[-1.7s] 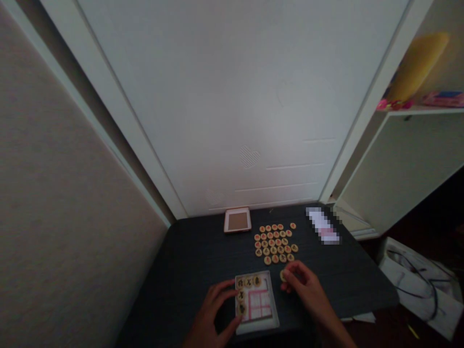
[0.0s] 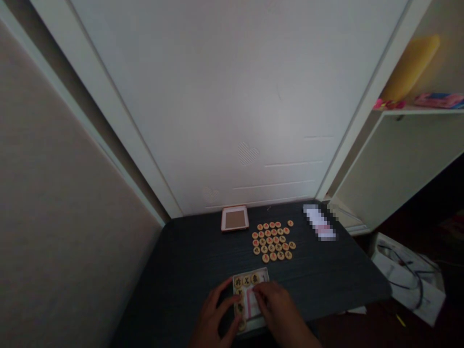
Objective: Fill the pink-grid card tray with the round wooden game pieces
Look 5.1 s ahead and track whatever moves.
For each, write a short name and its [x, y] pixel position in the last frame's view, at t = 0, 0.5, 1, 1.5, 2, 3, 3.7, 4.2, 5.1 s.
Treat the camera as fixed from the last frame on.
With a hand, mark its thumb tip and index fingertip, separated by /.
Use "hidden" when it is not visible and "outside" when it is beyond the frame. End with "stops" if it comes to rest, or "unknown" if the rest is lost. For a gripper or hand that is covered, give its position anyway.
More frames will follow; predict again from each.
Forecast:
round wooden game piece: [282, 239] [282, 239] [282, 239] [282, 239] [282, 239] [282, 239] [283, 236] [296, 237] [261, 277]
left hand: [238, 315]/[241, 297] [241, 310]/[245, 294] [235, 282]/[238, 276] [234, 297]/[235, 288] [235, 296]/[238, 290] [229, 279]/[234, 270] [230, 278]/[233, 270] [230, 278]/[232, 270] [256, 274]/[255, 271]
right hand: [260, 296]/[251, 296] [268, 304]/[257, 299] [298, 259]/[297, 259] [271, 284]/[269, 287] [270, 282]/[269, 285] [294, 251]/[289, 244] [292, 244]/[283, 239] [302, 242]/[296, 236] [263, 287]/[260, 275]

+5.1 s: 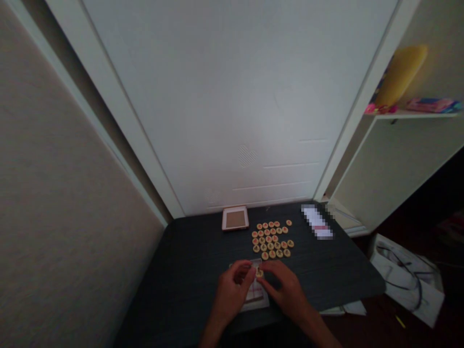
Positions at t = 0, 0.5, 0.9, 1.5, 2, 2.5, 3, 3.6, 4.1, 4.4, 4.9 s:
right hand: [262, 282]/[258, 270] [258, 279]/[255, 270] [259, 271]/[259, 271] [262, 265]/[262, 273] [268, 267]/[265, 273] [271, 271]/[269, 277] [270, 273]/[268, 277] [266, 277]/[265, 277] stops

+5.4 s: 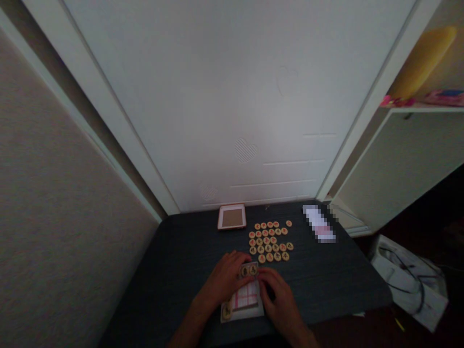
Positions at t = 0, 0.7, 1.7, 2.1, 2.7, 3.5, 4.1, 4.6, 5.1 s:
left hand: [250, 279]/[251, 265] [235, 282]/[240, 266] [226, 291]/[231, 268] [223, 289]/[227, 270] [224, 300]/[226, 279] [226, 306]/[232, 299] [224, 279]/[227, 269] [223, 277]/[224, 270] [222, 274]/[224, 271]
right hand: [262, 284]/[255, 280] [256, 287]/[244, 277] [249, 290]/[237, 282] [273, 281]/[264, 273] [261, 291]/[259, 288] [246, 292]/[240, 280] [272, 282]/[268, 280] [282, 272]/[279, 270] [291, 231]/[288, 227]

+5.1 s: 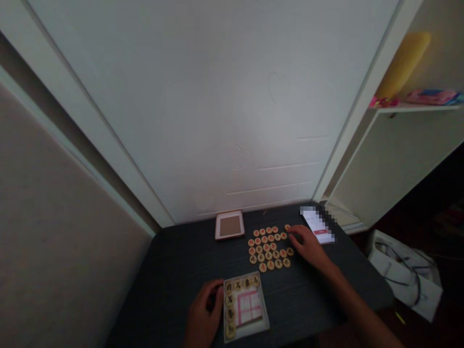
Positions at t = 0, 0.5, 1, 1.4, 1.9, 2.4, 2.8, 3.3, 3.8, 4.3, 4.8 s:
round wooden game piece: [278, 263] [278, 263] [278, 263] [278, 263] [278, 263] [278, 263] [278, 264] [281, 271] [281, 281] [275, 284] [257, 291]
left hand: [223, 289]/[225, 285] [221, 288]/[223, 285] [222, 289]/[224, 286] [222, 288]/[224, 287] [222, 290]/[223, 287] [221, 289]/[223, 287] [221, 290]/[222, 288] [220, 290]/[223, 287] [219, 290]/[222, 286] [223, 293]/[225, 288] [260, 297]/[258, 294]
right hand: [292, 236]/[288, 232] [286, 245]/[277, 242] [296, 255]/[291, 251] [290, 268]/[284, 262] [293, 276]/[291, 269] [288, 274]/[287, 265] [285, 275]/[278, 266] [286, 284]/[280, 275] [282, 289]/[279, 282] [277, 293]/[274, 283] [261, 305]/[256, 295]

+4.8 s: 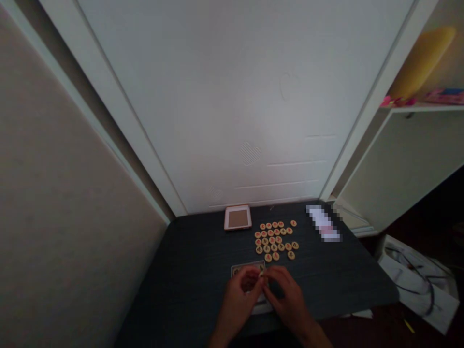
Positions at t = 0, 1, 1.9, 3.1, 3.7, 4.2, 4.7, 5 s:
round wooden game piece: [262, 274] [264, 275] [283, 268] [243, 280] stops
left hand: [265, 279]/[263, 277] [265, 281]/[268, 273] [230, 282]/[234, 272] [234, 283]/[238, 274] [234, 285]/[238, 274] [233, 285]/[236, 274] [231, 280]/[233, 274] [231, 280]/[232, 276]
right hand: [266, 286]/[261, 277] [265, 278]/[263, 277] [285, 269]/[281, 266] [248, 283]/[246, 282] [252, 288]/[248, 288] [300, 257]/[296, 249] [298, 254]/[294, 245] [298, 254]/[295, 248]

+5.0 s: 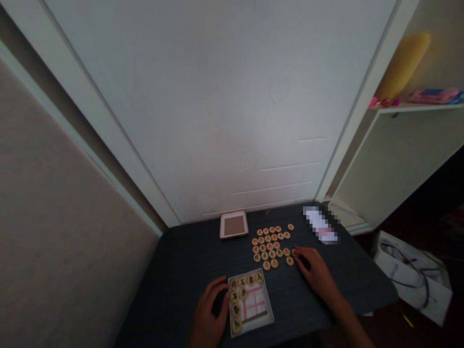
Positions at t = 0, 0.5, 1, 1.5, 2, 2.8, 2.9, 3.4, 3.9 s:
round wooden game piece: [294, 251] [294, 253] [295, 254] [275, 285] [260, 300] [256, 290] [259, 287] [263, 280] [262, 280]
left hand: [229, 295]/[230, 289] [227, 293]/[229, 287] [226, 292]/[228, 288] [257, 292]/[258, 283] [264, 308]/[268, 298] [234, 306]/[236, 288] [235, 306]/[236, 289] [241, 311]/[245, 292] [243, 290]/[243, 283]
right hand: [297, 260]/[294, 254] [297, 259]/[294, 252] [298, 259]/[296, 253] [277, 294]/[273, 278] [262, 307]/[259, 302] [254, 293]/[255, 289] [256, 288]/[258, 288] [262, 286]/[261, 275] [264, 286]/[262, 276]

